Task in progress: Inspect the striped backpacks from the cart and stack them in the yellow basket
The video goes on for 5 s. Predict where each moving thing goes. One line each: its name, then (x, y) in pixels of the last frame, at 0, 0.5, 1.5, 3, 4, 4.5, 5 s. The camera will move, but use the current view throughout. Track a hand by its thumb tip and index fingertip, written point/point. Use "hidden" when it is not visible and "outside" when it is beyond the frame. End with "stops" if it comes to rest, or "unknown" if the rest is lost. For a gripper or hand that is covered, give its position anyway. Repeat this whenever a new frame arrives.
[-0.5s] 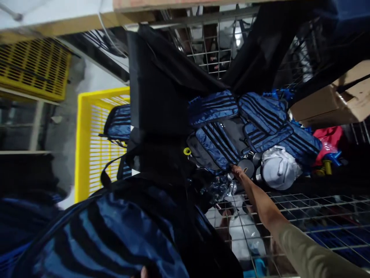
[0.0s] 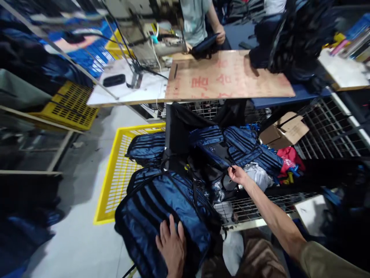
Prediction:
blue striped backpack: hidden (256, 231) hidden hidden outside hidden hidden
left hand: (179, 226)/(169, 216) (247, 202)/(249, 200) outside (242, 247)/(223, 224) outside/(238, 231) unknown

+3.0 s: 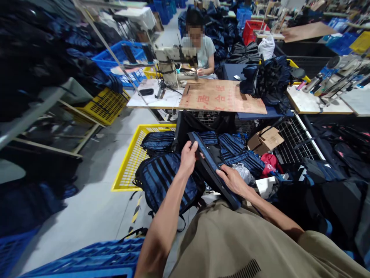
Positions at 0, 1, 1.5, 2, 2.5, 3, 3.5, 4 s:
blue striped backpack: (213, 170) (243, 144) (242, 146) (226, 161) (231, 153) (238, 170) (221, 166) (212, 177)
left hand: (201, 142)/(199, 146) (203, 147)/(202, 144) (245, 166)/(239, 167) (189, 152)/(195, 151) (191, 152)/(195, 143) (209, 168)/(205, 168) (169, 154)/(169, 152) (164, 163)/(170, 154)
right hand: (216, 171)/(219, 174) (238, 157)/(237, 157) (250, 160)/(243, 152) (246, 174)/(249, 169) (259, 137)/(260, 141) (260, 134)/(255, 129) (268, 132)/(266, 129) (253, 153)/(251, 148)

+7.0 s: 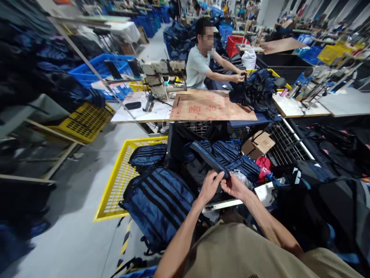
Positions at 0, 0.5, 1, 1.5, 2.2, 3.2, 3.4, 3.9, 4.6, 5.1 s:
blue striped backpack: (208, 164) (220, 184) (218, 191) (220, 184) (241, 174) (251, 184) (241, 192) (223, 179) (240, 182) (240, 174)
left hand: (221, 171)/(220, 174) (199, 153)/(200, 157) (199, 165)/(197, 166) (209, 179)/(208, 178) (140, 196)/(133, 197) (253, 201)/(249, 195) (225, 191)/(228, 189) (198, 173)/(201, 168) (225, 180)/(222, 180) (190, 188)/(186, 185)

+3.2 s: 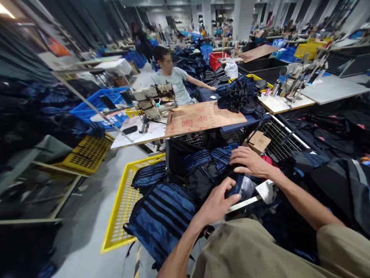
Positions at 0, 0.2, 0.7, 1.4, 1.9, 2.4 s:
blue striped backpack: (236, 179) (229, 189) (213, 180) (226, 179) (226, 172) (211, 192)
left hand: (238, 194)/(235, 189) (213, 189)/(215, 187) (189, 179)/(192, 173) (212, 180)/(210, 181) (182, 193)/(179, 192) (187, 196)/(187, 194)
right hand: (236, 171)/(234, 167) (241, 190)/(247, 185) (236, 175)/(240, 176) (234, 163)/(225, 159) (256, 140)/(253, 138) (232, 176)/(229, 174)

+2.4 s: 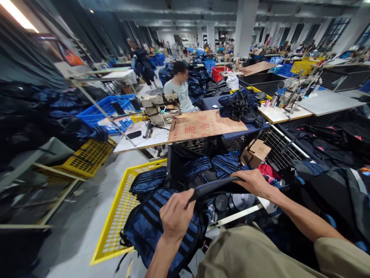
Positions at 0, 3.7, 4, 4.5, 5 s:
blue striped backpack: (215, 193) (163, 228) stops
blue striped backpack: hidden (213, 186) (218, 188) (219, 186) (244, 173)
left hand: (192, 196)/(192, 194) (217, 179)/(213, 180) (211, 177)/(213, 179) (218, 184)/(220, 193) unknown
right hand: (235, 179)/(232, 178) (223, 175)/(223, 177) (219, 190)/(217, 193) (221, 185)/(223, 195) (259, 158)/(261, 168)

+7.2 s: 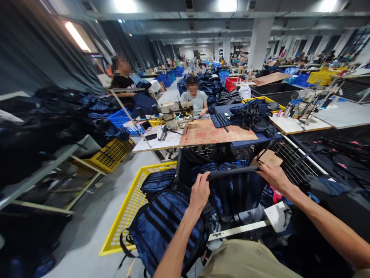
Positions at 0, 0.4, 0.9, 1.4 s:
blue striped backpack: (236, 192) (230, 198) (255, 193) (228, 199)
left hand: (206, 181)/(211, 174) (229, 191)/(237, 185) (215, 229)/(212, 224) (192, 198)/(199, 194)
right hand: (257, 172)/(263, 176) (248, 190)/(237, 181) (276, 157)/(273, 153) (255, 188)/(253, 185)

